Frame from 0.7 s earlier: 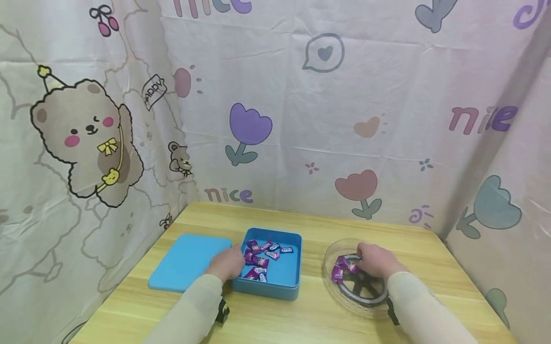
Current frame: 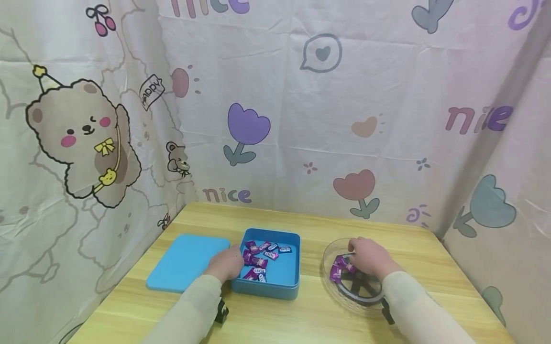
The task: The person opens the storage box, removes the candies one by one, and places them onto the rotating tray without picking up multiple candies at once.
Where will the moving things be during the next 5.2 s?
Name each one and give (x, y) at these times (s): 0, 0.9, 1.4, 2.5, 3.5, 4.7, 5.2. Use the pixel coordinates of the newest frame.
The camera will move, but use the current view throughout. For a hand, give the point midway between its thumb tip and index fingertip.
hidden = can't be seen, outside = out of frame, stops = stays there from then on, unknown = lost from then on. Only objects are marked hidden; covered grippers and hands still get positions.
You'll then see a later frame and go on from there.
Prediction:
purple wrapped candy: (259, 262) (259, 262) (259, 262) (261, 262) (269, 258) (320, 241) (339, 249)
right hand: (347, 259) (284, 257) (262, 263) (253, 270) (263, 264) (315, 246) (337, 251)

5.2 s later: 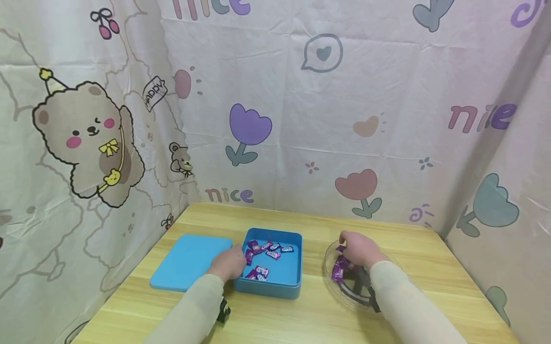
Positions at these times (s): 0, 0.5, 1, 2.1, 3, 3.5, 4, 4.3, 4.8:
right hand: (339, 251) (341, 254) (343, 255) (308, 249) (276, 261) (260, 269) (255, 276) stops

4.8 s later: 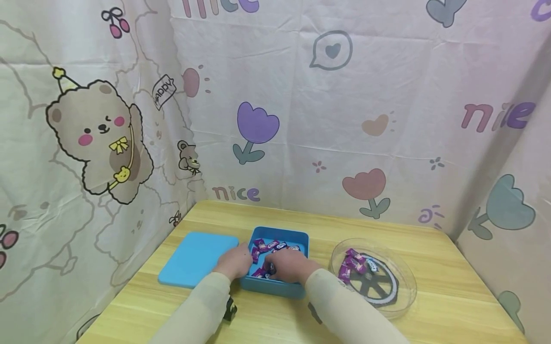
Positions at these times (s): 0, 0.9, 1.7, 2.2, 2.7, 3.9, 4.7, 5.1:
blue and white wrapped candy: (270, 269) (274, 266) (283, 256) (295, 247) (324, 240) (361, 248) stops
right hand: (260, 279) (267, 275) (277, 262) (288, 249) (319, 244) (360, 251) stops

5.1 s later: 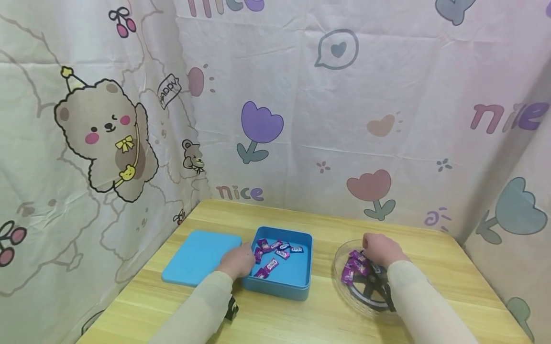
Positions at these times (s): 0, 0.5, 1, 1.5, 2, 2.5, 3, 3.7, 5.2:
blue and white wrapped candy: hidden hidden hidden hidden hidden hidden (273, 275) (274, 276) (329, 236)
right hand: (363, 253) (346, 249) (316, 251) (289, 260) (273, 279) (268, 279) (261, 282) (266, 285) (319, 243)

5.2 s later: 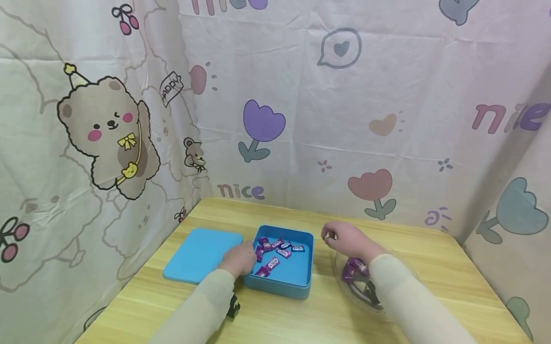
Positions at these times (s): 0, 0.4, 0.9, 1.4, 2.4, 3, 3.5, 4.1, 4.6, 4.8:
blue and white wrapped candy: (331, 235) (356, 236) (374, 246) (377, 253) hidden (379, 258) stops
right hand: (320, 242) (351, 243) (373, 251) (376, 257) (352, 253) (302, 257) (286, 276) (267, 273) (252, 269) (250, 270)

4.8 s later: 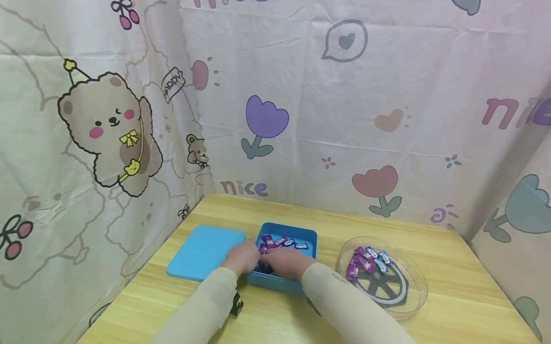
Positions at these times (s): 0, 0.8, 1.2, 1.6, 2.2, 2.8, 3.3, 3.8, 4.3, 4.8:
purple wrapped candy: (265, 267) (276, 261) (300, 244) (342, 237) (384, 254) (394, 267) (397, 268) (399, 269) stops
right hand: (253, 267) (269, 269) (294, 252) (339, 244) (386, 261) (397, 273) (388, 269) (354, 258) (317, 257) (292, 261)

